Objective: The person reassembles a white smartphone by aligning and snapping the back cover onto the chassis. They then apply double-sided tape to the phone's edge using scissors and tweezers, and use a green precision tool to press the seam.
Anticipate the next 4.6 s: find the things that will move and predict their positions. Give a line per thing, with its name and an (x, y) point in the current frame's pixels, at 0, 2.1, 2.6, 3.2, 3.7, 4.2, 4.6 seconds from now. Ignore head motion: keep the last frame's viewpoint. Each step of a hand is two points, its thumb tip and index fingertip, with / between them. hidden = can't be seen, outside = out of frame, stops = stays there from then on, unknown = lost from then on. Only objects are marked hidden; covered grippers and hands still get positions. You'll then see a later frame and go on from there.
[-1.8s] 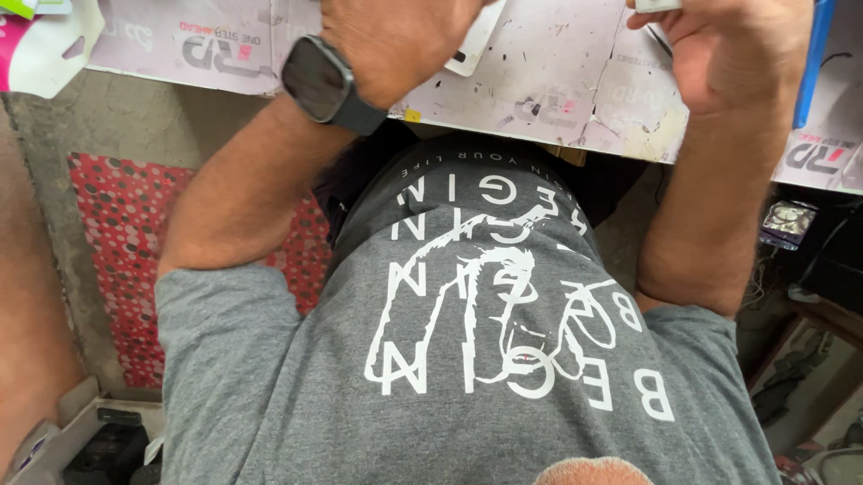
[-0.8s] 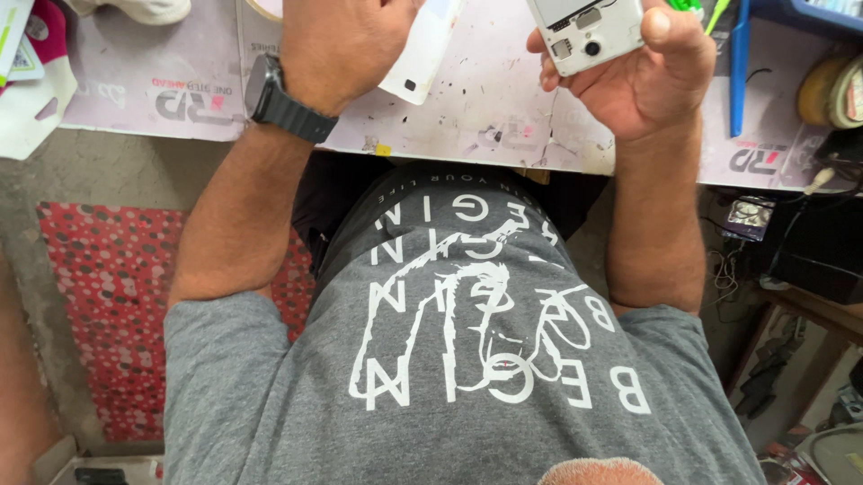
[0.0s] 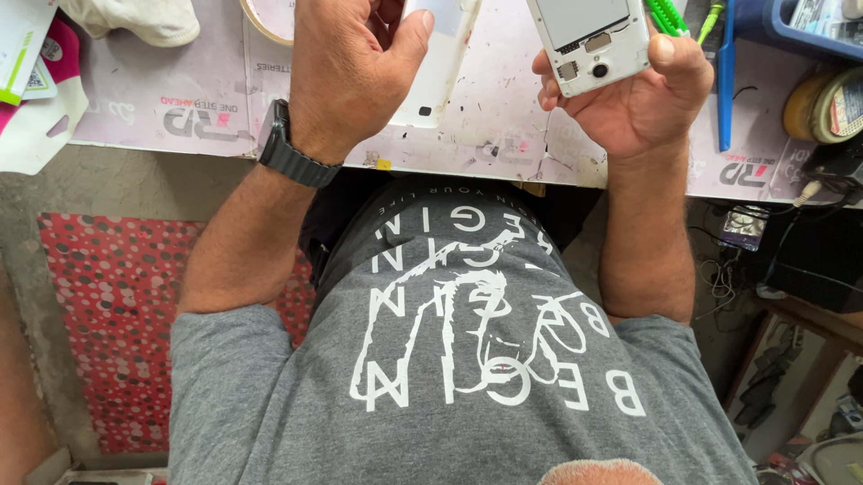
white smartphone: (589, 34) hidden hidden outside (556, 58) (556, 50) (636, 97)
white phone back cover: (438, 57) (478, 107) (478, 107) (478, 107) (478, 107) (478, 107) (511, 91)

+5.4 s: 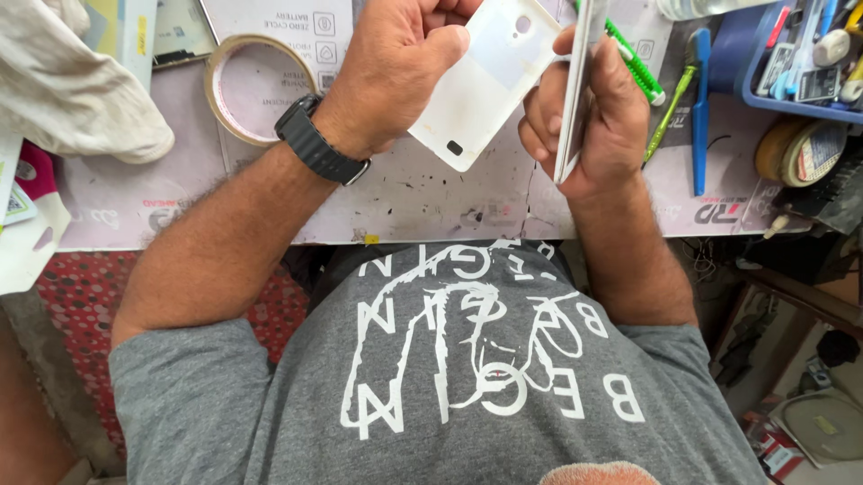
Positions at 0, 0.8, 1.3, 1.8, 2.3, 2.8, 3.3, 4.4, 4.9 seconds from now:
white smartphone: (578, 78) (623, 72) (602, 68) (581, 68) (588, 76) (627, 63) (586, 40) (533, 53) (531, 44)
white phone back cover: (485, 78) (473, 59) (480, 45) (477, 46) (468, 43) (462, 39) (483, 46) (506, 45) (515, 37)
left hand: (465, 35)/(495, 23) (466, 16)/(507, 29) outside outside/(523, 6) outside/(526, 1) (442, 0)/outside (486, 40)/outside (513, 74)/(530, 2) (517, 77)/outside
right hand: (624, 46)/(565, 59) (719, 41)/outside (687, 46)/outside (625, 34)/(551, 62) (616, 14)/(575, 86) (641, 81)/(605, 31) (573, 64)/(582, 36) (524, 50)/(535, 0) (517, 37)/outside

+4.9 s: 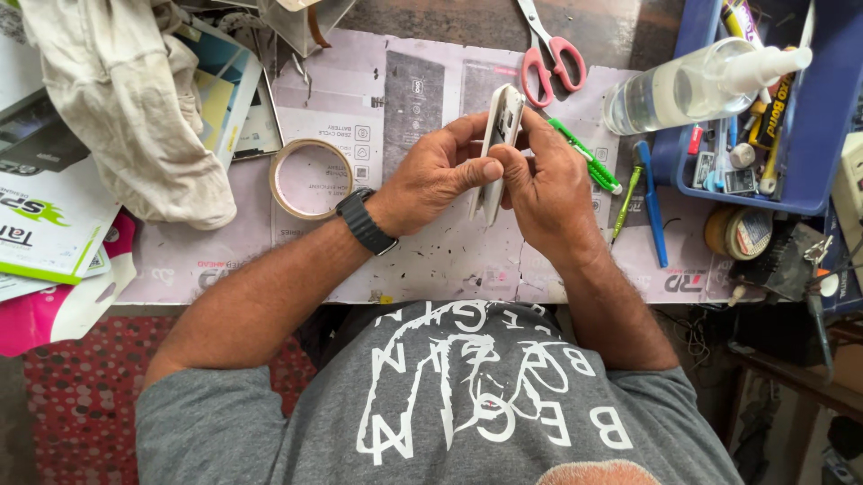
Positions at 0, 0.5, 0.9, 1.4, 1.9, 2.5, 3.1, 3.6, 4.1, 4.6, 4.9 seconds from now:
white smartphone: (503, 151) (494, 145) (495, 157) (491, 166) (491, 162) (499, 171) (512, 146) (517, 152) (490, 138) (495, 130) (495, 126)
white phone back cover: (488, 145) (477, 143) hidden hidden hidden (492, 153) (501, 131) (511, 135) (507, 125) (503, 113) (496, 112)
left hand: (494, 171)/(512, 116) (501, 203)/(513, 142) (486, 190)/(510, 154) (481, 156)/(509, 152) (486, 158)/(507, 160) (497, 174)/(502, 171) (481, 153)/(479, 145) (484, 161)/(480, 157) (478, 135)/(478, 133) (457, 130)/(452, 103) (459, 127)/(455, 99)
right hand: (492, 147)/(509, 105) (492, 152)/(522, 110) (521, 152)/(527, 128) (519, 144)/(515, 138) (520, 149)/(515, 128) (523, 158)/(517, 139) (560, 129)/(561, 121) (562, 126)/(560, 118) (502, 167)/(507, 143) (521, 157)/(536, 136) (526, 152)/(545, 130)

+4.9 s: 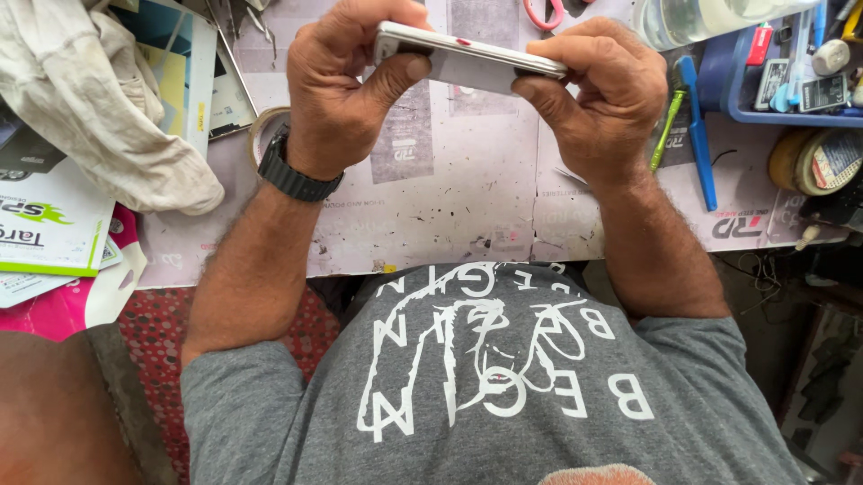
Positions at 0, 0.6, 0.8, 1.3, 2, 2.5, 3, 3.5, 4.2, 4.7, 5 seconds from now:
white smartphone: (471, 61) (479, 75) (482, 76) (479, 94) (482, 98) (473, 97) (485, 103) (491, 126) (479, 146) (473, 153) (476, 156)
white phone back cover: (471, 43) (478, 60) (481, 68) (477, 90) (479, 94) (472, 91) (483, 98) (494, 115) (484, 134) (481, 139) (482, 142)
left hand: (428, 69)/(417, 34) (433, 75)/(436, 49) (439, 80)/(443, 58) (464, 105)/(468, 78) (465, 107)/(463, 81) (466, 108)/(464, 79) (468, 113)/(468, 85) (452, 120)/(466, 114) (442, 139)/(461, 130) (440, 143)/(460, 135) (446, 147)/(460, 140)
right hand: (514, 89)/(536, 56) (517, 96)/(542, 65) (510, 97)/(540, 67) (483, 111)/(501, 89) (487, 102)/(508, 80) (487, 101)/(495, 90) (485, 106)/(510, 88) (484, 118)/(513, 99) (478, 138)/(511, 124) (475, 142)/(504, 129) (480, 146)/(491, 124)

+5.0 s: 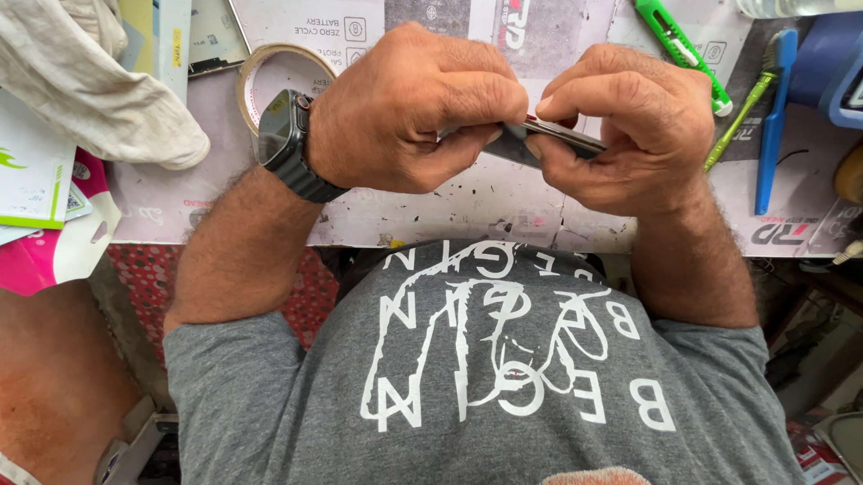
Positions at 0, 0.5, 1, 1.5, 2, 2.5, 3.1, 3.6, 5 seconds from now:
white smartphone: (526, 137) (502, 146) (496, 136) (493, 137) (494, 129) (516, 121) (513, 133) (511, 139) (519, 153)
white phone back cover: (537, 121) (505, 121) (502, 113) (500, 113) (501, 109) (527, 105) (525, 116) (525, 123) (530, 129)
left hand: (489, 121)/(513, 119) (489, 136)/(515, 76) (488, 123)/(507, 74) (486, 124)/(494, 76) (482, 121)/(496, 92) (482, 104)/(501, 102) (484, 118)/(505, 105) (485, 126)/(502, 111) (493, 149)/(509, 127)
right hand: (528, 123)/(552, 100) (536, 129)/(531, 120) (527, 131)/(526, 117) (529, 134)/(525, 127) (533, 127)/(521, 113) (517, 122)/(540, 101) (521, 134)/(542, 111) (522, 136)/(540, 113) (534, 143)/(544, 117)

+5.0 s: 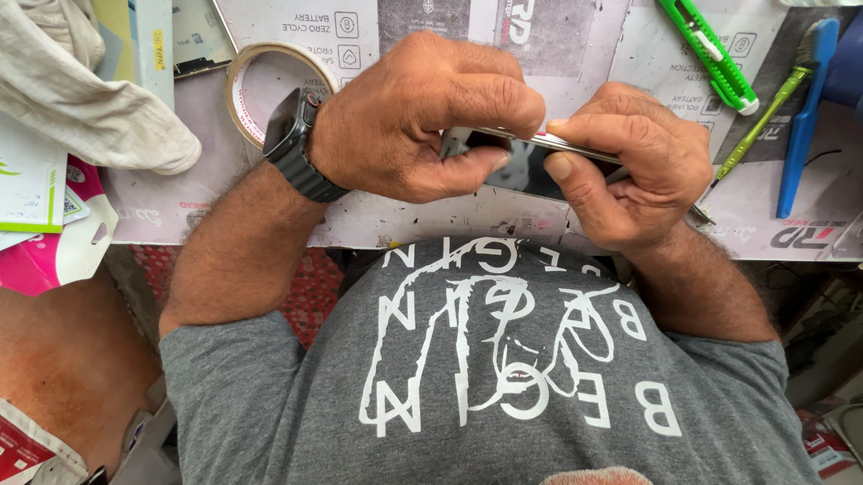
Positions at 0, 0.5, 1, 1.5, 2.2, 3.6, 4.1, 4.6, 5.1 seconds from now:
white smartphone: (531, 162) (534, 164) (537, 164) (534, 165) (530, 161) (524, 145) (517, 145) (531, 147) (529, 151)
white phone back cover: (545, 136) (545, 138) (545, 135) (530, 139) (525, 134) (519, 112) (505, 110) (533, 128) (532, 126)
left hand: (503, 157)/(521, 136) (507, 158)/(521, 138) (507, 157)/(521, 134) (509, 160)/(518, 130) (499, 148)/(510, 67) (496, 129)/(514, 53) (501, 130)/(515, 57) (515, 146)/(521, 106) (515, 136)/(540, 79)
right hand: (548, 149)/(561, 122) (550, 150)/(561, 124) (550, 152)/(564, 116) (552, 156)/(549, 127) (526, 169)/(543, 121) (482, 154)/(547, 100) (490, 152)/(537, 103) (590, 143)/(527, 127) (553, 136)/(516, 135)

